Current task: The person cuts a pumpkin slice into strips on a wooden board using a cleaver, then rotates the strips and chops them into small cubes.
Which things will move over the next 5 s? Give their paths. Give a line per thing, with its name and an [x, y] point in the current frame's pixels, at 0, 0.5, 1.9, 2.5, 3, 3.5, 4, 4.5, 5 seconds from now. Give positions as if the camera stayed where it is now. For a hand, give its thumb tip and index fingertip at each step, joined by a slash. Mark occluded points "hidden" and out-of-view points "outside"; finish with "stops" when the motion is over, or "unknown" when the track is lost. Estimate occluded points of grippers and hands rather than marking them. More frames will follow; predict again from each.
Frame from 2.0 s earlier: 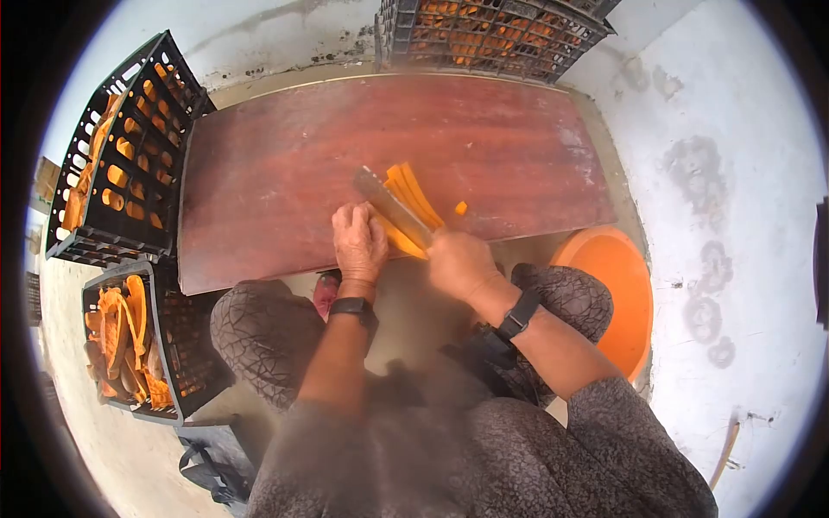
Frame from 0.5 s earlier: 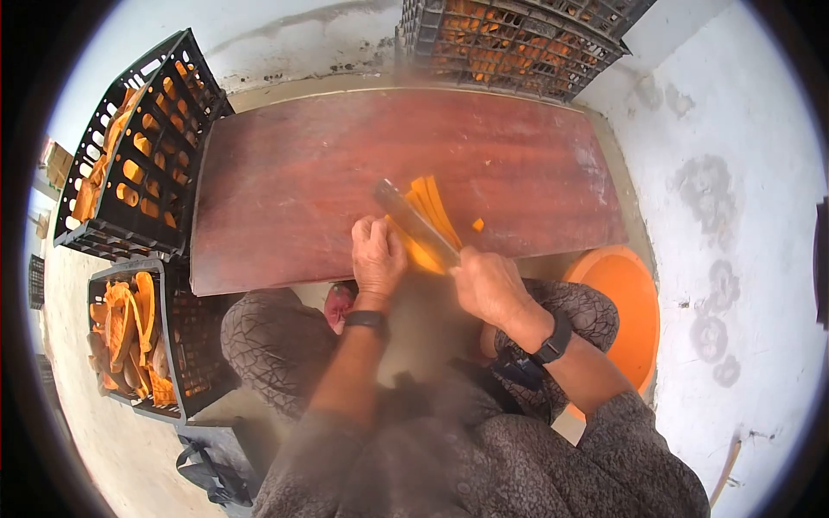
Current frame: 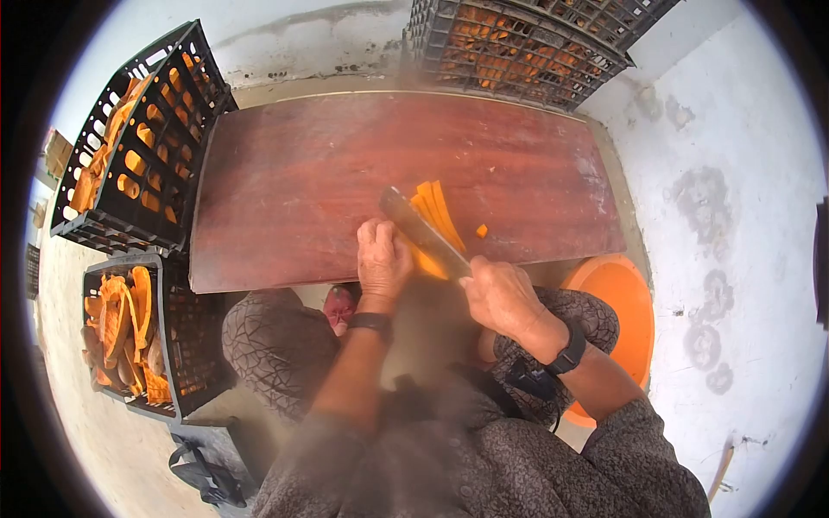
steel cleaver: [424, 232] [429, 239] [410, 225] [406, 219] [430, 243] [433, 252] [427, 243] [423, 240] [410, 222]
right hand: [466, 283]/[481, 281] [472, 289]/[486, 288] [450, 277]/[456, 270] [447, 273]/[448, 271] [465, 298]/[475, 293] [471, 305]/[482, 301] [459, 293]/[468, 291] [456, 293]/[466, 289] [448, 277]/[449, 270]

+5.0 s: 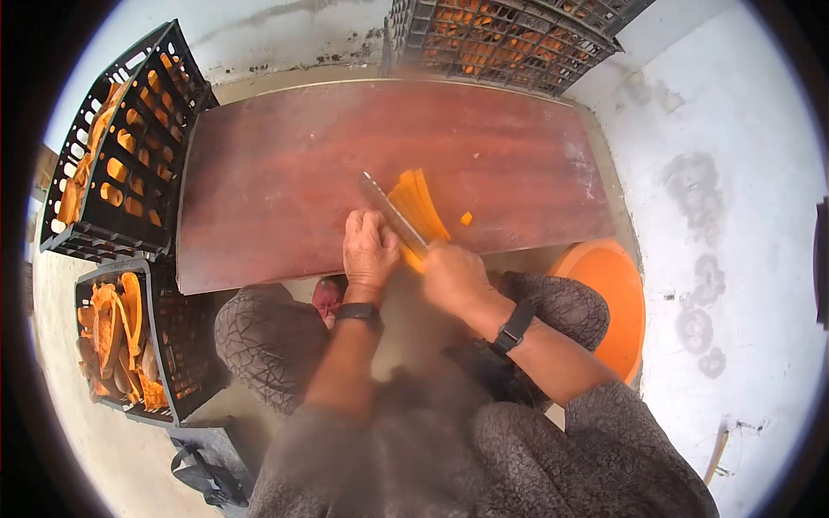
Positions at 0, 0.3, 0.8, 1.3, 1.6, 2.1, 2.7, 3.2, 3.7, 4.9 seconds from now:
steel cleaver: [394, 214] [402, 222] [394, 204] [468, 170] [504, 192] [516, 203] [513, 204] [503, 204] [504, 204] [511, 189]
pumpkin slice in strips: [413, 218] [415, 219] [415, 219] [416, 220] [420, 211] [417, 202] [385, 193] [355, 197] [333, 205] [333, 204]
pumpkin strip: hidden hidden hidden hidden hidden hidden hidden hidden [374, 188] [427, 217]
left hand: [385, 228]/[382, 223] [382, 230]/[382, 222] [384, 227]/[383, 221] [394, 222]/[386, 207] [431, 228]/[401, 199] [458, 215]/[412, 185] [393, 215]/[394, 177] [360, 206]/[360, 181] [368, 212]/[367, 195] [411, 229]/[419, 212]
right hand: [434, 268]/[435, 261] [444, 277]/[445, 274] [429, 255]/[433, 254] [481, 231]/[485, 230] [511, 245]/[515, 245] [516, 252]/[523, 255] [514, 255]/[521, 256] [509, 254]/[516, 253] [513, 251]/[520, 251] [516, 245]/[522, 247]

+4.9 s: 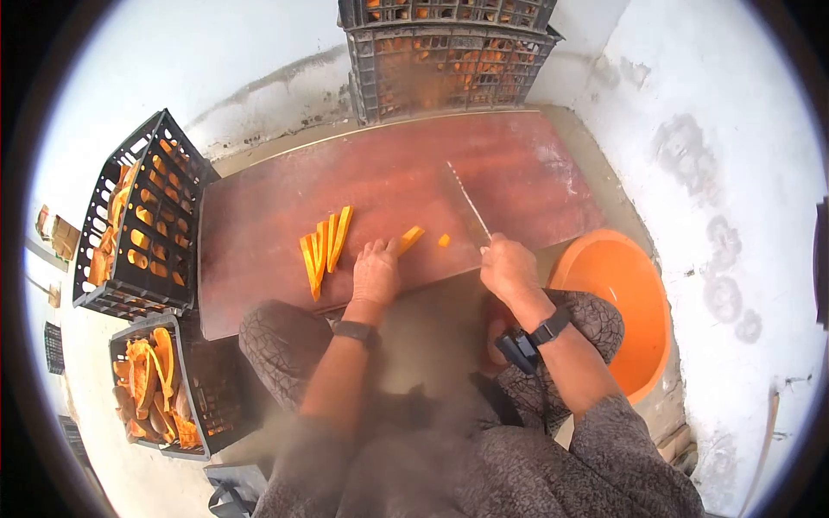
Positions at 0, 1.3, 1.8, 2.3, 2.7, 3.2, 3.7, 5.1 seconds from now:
steel cleaver: [468, 202] [431, 225] [437, 229] [432, 237] [422, 226] [428, 216] [433, 237] [424, 220]
pumpkin strip: [403, 245] [416, 246] stops
left hand: [390, 258]/[395, 242] [406, 259]/[413, 247] [411, 256]/[417, 246] [411, 260]/[418, 244] [411, 259]/[418, 245] [409, 263]/[415, 247] [412, 258]/[415, 249] [416, 255]/[416, 246]
right hand: [485, 252]/[493, 254] [467, 269]/[474, 270] [471, 272]/[477, 272] [469, 281]/[476, 278] [458, 274]/[459, 268] [454, 257]/[462, 256] [465, 283]/[475, 281] [453, 266]/[463, 268]

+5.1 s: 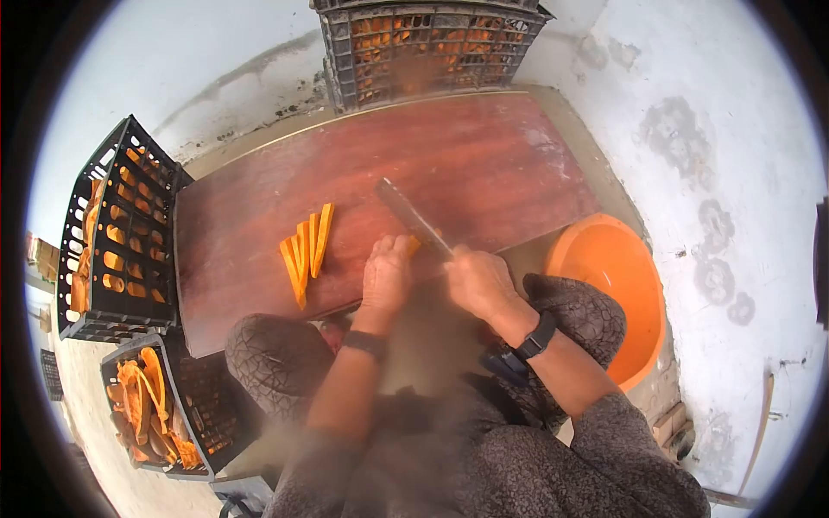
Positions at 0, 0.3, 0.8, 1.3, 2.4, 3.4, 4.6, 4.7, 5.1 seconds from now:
steel cleaver: [413, 218] [415, 231] [411, 233] [395, 220] [408, 230] [413, 232] [410, 220] [406, 228] [409, 236]
right hand: [448, 267]/[459, 267] [457, 279]/[463, 276] [457, 286]/[456, 279] [437, 269]/[438, 265] [452, 282]/[450, 274] [453, 282]/[459, 280] [446, 268]/[456, 267] [443, 277]/[457, 274] [444, 287]/[452, 283]

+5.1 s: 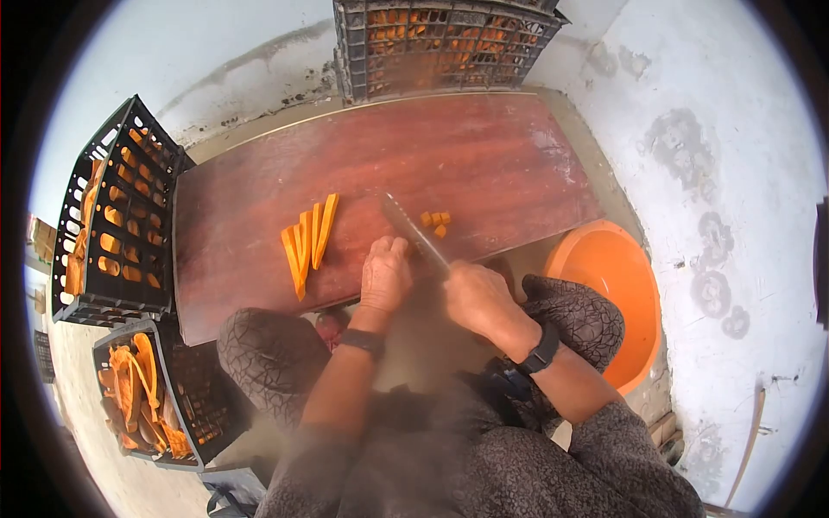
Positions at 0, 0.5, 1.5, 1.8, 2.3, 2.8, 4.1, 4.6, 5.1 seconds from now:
steel cleaver: [414, 232] [417, 211] [414, 235] [397, 227] [427, 232] [446, 223] [425, 227] [408, 230] [407, 238]
pumpkin strip: [325, 229] [325, 229] [325, 229] [325, 229] [325, 229] [325, 219] [388, 241] [394, 241] [395, 245]
left hand: [402, 257]/[405, 250] [400, 262]/[405, 254] [399, 255]/[402, 251] [395, 256]/[399, 251] [363, 238]/[359, 222] [343, 236]/[327, 212] [380, 258]/[376, 243] [385, 253]/[389, 241] [386, 260]/[393, 245]
right hand: [448, 285]/[456, 282] [443, 265]/[448, 263] [453, 297]/[454, 289] [435, 286]/[436, 280] [455, 281]/[467, 282] [472, 274]/[481, 272] [452, 279]/[466, 278] [445, 280]/[459, 280] [453, 283]/[463, 281]

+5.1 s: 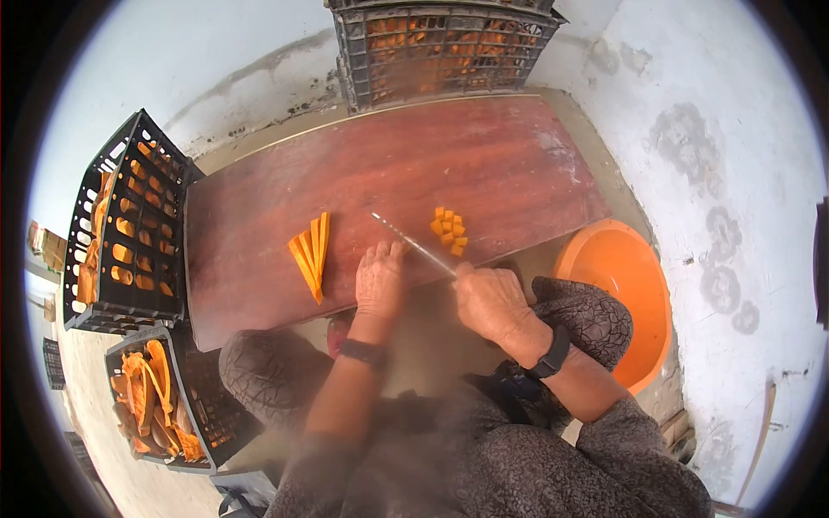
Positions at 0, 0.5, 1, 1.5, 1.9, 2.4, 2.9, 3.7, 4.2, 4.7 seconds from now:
steel cleaver: [413, 243] [407, 240] [398, 238] [402, 211] [408, 215] [398, 238] [389, 230] [409, 236] [401, 240] [411, 221]
right hand: [459, 286]/[469, 284] [464, 286]/[464, 281] [448, 283]/[448, 279] [437, 261]/[440, 260] [445, 265]/[451, 265] [451, 282]/[452, 280] [436, 276]/[438, 274] [454, 283]/[459, 283] [455, 287]/[454, 283] [443, 269]/[449, 270]

